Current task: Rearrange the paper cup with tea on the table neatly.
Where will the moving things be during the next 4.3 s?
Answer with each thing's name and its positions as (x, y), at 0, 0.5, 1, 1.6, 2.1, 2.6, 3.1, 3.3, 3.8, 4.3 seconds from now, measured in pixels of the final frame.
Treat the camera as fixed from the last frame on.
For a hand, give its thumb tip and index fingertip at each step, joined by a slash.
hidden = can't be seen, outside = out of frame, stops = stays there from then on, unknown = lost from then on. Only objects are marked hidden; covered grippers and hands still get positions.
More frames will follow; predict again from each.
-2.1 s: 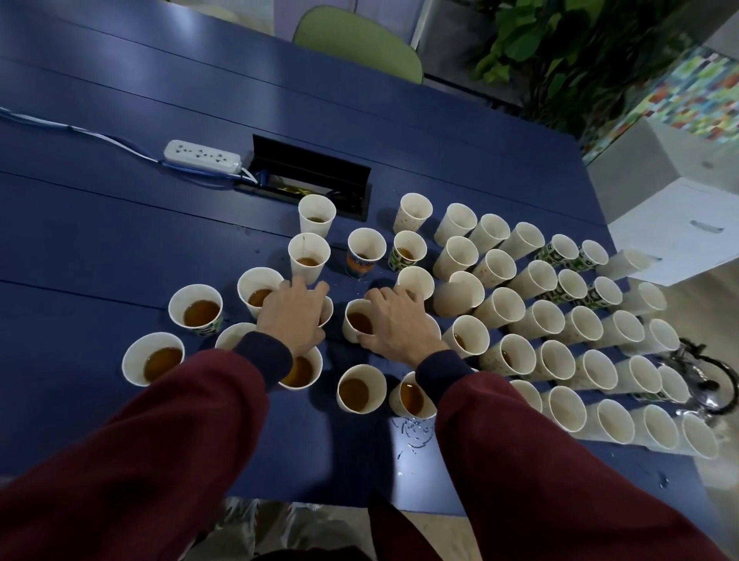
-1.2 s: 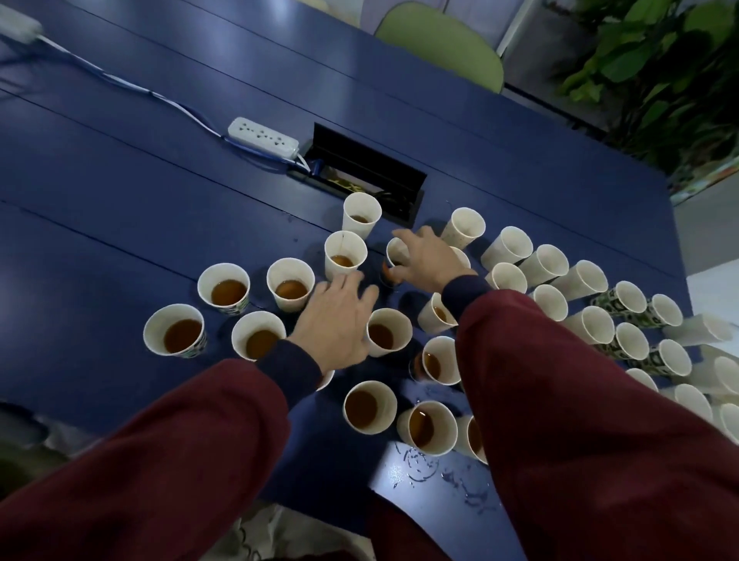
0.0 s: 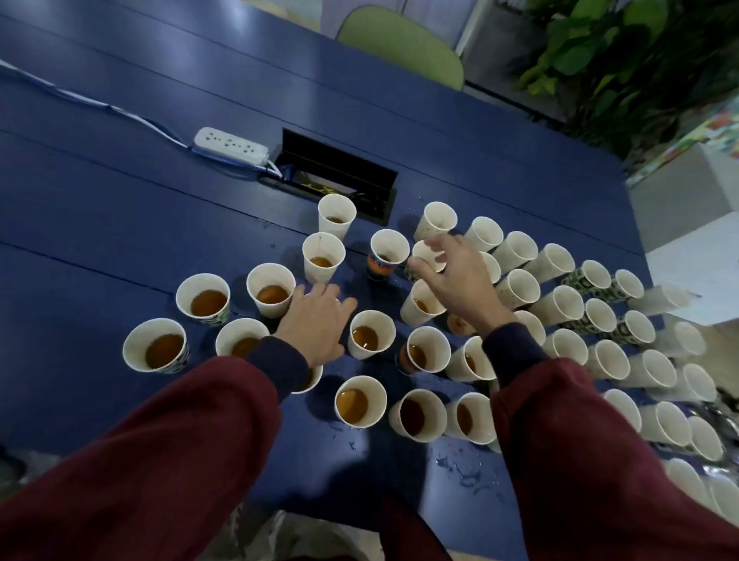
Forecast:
white paper cup with a thin streak inside: (323, 256) (323, 256) (323, 256) (323, 256) (335, 253) (332, 251) (333, 253) (334, 253) (342, 230) (402, 169)
white paper cup of tea: (322, 314) (328, 315) (369, 284) (388, 287) (380, 286) stops
left hand: (347, 340)/(352, 301) (322, 332)/(333, 303) (366, 294)/(387, 268) (389, 300)/(403, 270) (340, 269)/(335, 245) (335, 270)/(341, 229) (331, 268)/(338, 230) (333, 270)/(338, 233) (346, 245)/(342, 214) (405, 155)/(395, 126)
right hand: (411, 259)/(425, 246) (323, 424)/(346, 372) (346, 429)/(352, 374) (346, 418)/(365, 361) (394, 268)/(411, 244) (373, 252)/(384, 224) (365, 244)/(400, 224) (356, 282)/(392, 262) (362, 257)/(400, 240) (387, 176)/(415, 148)

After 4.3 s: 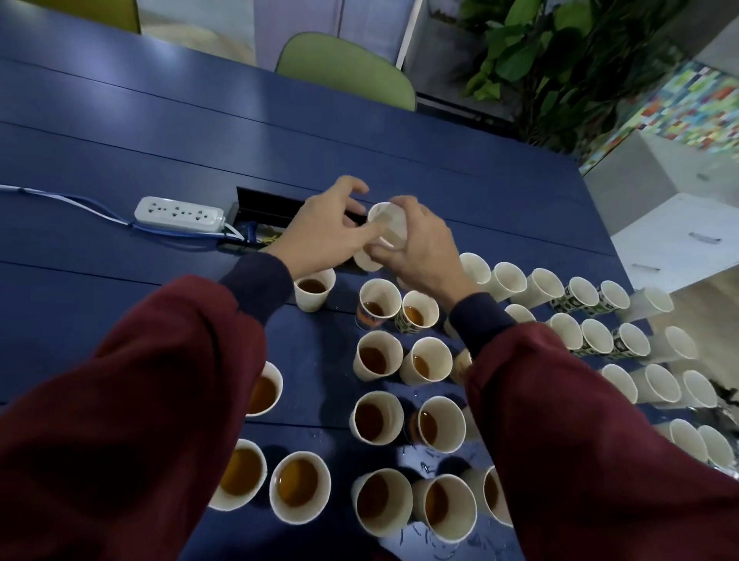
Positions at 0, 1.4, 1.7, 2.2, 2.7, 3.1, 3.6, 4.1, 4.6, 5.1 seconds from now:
white paper cup with a thin streak inside: (381, 234) (379, 257) stops
white paper cup of tea: (313, 288) (324, 278) (324, 280) (324, 338) (331, 341) (322, 339) stops
white paper cup of tea: (299, 487) (299, 487) (299, 487) (299, 487) (299, 487) (299, 487) (295, 484) (310, 423) (306, 410) (316, 405)
white paper cup of tea: (239, 474) (239, 474) (239, 474) (239, 474) (239, 474) (239, 474) (241, 477) (248, 476) (251, 478) (282, 478)
left hand: (387, 228)/(368, 193) (326, 292)/(323, 263) (326, 296)/(322, 264) (325, 350)/(319, 321) (334, 368)/(326, 327) (280, 412)/(250, 373) (252, 520)/(245, 437) (241, 510)/(247, 447) (244, 513)/(246, 450) (283, 511)/(279, 462)
right hand: (367, 246)/(392, 207) (365, 264)/(388, 225) (369, 254)/(396, 225) (348, 347)/(366, 318) (357, 459)/(374, 420) (314, 523)/(334, 460) (299, 516)/(287, 447) (304, 445)/(308, 397) (284, 436)/(314, 384) (383, 454)/(383, 437)

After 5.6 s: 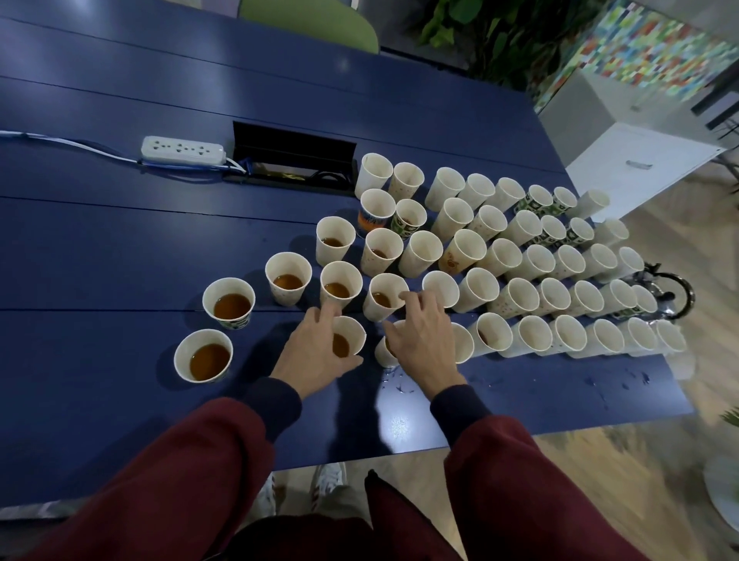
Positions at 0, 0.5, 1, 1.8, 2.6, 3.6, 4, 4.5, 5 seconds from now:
white paper cup with a thin streak inside: (373, 174) (373, 174) (373, 174) (373, 174) (366, 176) (360, 166) (300, 186) (284, 243) (289, 236)
white paper cup of tea: (288, 276) (288, 276) (281, 279) (326, 186) (332, 199) stops
green patterned paper cup: (229, 302) (229, 302) (237, 296) (270, 212) (275, 222) (295, 194) (287, 196) stops
green patterned paper cup: (203, 356) (203, 356) (203, 356) (203, 356) (203, 356) (203, 356) (203, 356) (203, 356) (228, 324)
left hand: (362, 359)/(342, 315) (320, 291)/(290, 275) (245, 317)/(233, 282) (281, 232)/(263, 202) (286, 237)/(270, 212) (302, 212)/(288, 172) (253, 238)/(228, 213) (247, 356)/(232, 307) (239, 342)/(233, 320)
right hand: (387, 322)/(404, 304) (368, 306)/(392, 285) (278, 274)/(264, 252) (325, 186)/(322, 160) (356, 174)/(366, 151) (375, 155)/(359, 136) (311, 186)/(301, 155) (282, 242)/(270, 215) (296, 245)/(293, 202)

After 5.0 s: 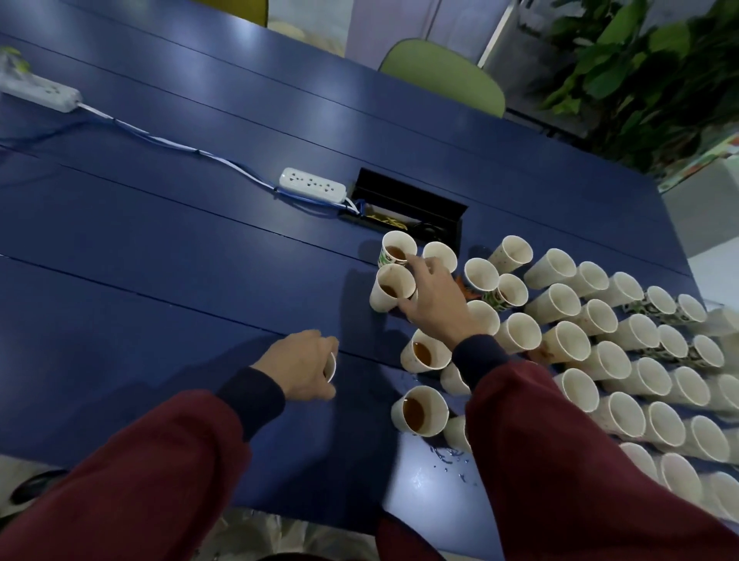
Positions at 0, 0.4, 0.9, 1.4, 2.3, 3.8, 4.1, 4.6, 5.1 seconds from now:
green patterned paper cup: (324, 367) (386, 335) (386, 333) (376, 336) stops
white paper cup with faint print: (510, 253) (510, 253) (510, 253) (510, 253) (519, 253) (338, 344) (323, 364) (326, 373) (316, 380)
white paper cup of tea: (551, 268) (551, 268) (551, 268) (551, 268) (542, 269) (401, 368) (355, 395) (362, 392) (373, 391)
left hand: (329, 387)/(327, 362) (389, 354)/(390, 323) (393, 353)/(385, 320) (463, 285)/(446, 272) (521, 265)/(522, 243) (344, 356)/(354, 321) (326, 388)/(333, 350) (327, 395)/(332, 351) (340, 339)/(333, 301)
right hand: (400, 304)/(407, 261) (440, 337)/(455, 307) (444, 347)/(462, 322) (526, 313)/(541, 290) (551, 269)/(561, 249) (395, 381)/(398, 339) (351, 418)/(353, 377) (354, 406)/(362, 363) (372, 345)/(394, 327)

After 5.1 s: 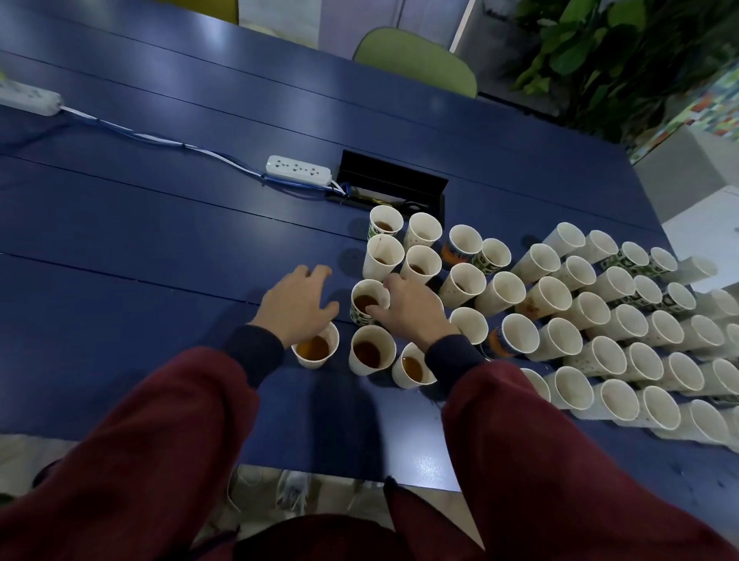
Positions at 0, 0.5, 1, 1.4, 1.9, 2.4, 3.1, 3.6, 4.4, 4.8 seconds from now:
white paper cup of tea: (565, 239) (565, 239) (565, 239) (565, 239) (565, 239) (565, 239) (565, 239) (565, 239) (572, 238) (585, 224)
left hand: (337, 301)/(328, 268) (371, 255)/(353, 254) (364, 255)/(354, 262) (372, 235)/(346, 249) (376, 219)/(367, 229) (367, 218)/(360, 227) (456, 194)/(445, 198) (562, 236)/(554, 235) (579, 252)/(568, 223) (590, 229)/(580, 213)
right hand: (368, 305)/(387, 289) (357, 311)/(374, 282) (391, 275)/(403, 264) (432, 248)/(438, 245) (441, 240)/(445, 236) (438, 244)/(439, 237) (503, 255)/(508, 244) (609, 274)/(611, 267) (596, 249)/(598, 221) (583, 239)/(594, 209)

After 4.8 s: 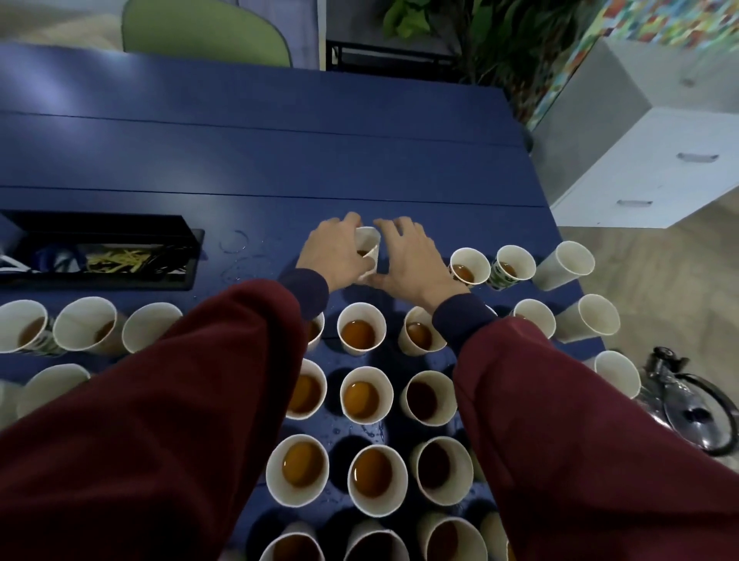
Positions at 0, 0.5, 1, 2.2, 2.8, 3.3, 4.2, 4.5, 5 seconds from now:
white paper cup of tea: (365, 251) (283, 257) outside outside outside outside hidden hidden hidden
white paper cup of tea: (400, 274) (400, 274) (400, 274) (400, 274) (400, 274) (400, 274) (400, 274) (411, 273) (415, 269)
left hand: (369, 260)/(356, 234) (305, 256)/(288, 215) outside outside outside outside (330, 296)/(320, 280) (410, 277)/(394, 250) (427, 291)/(420, 247)
right hand: (358, 278)/(377, 224) (264, 277)/(309, 177) outside outside outside outside (371, 323)/(377, 308) (439, 287)/(444, 262) (449, 288)/(449, 238)

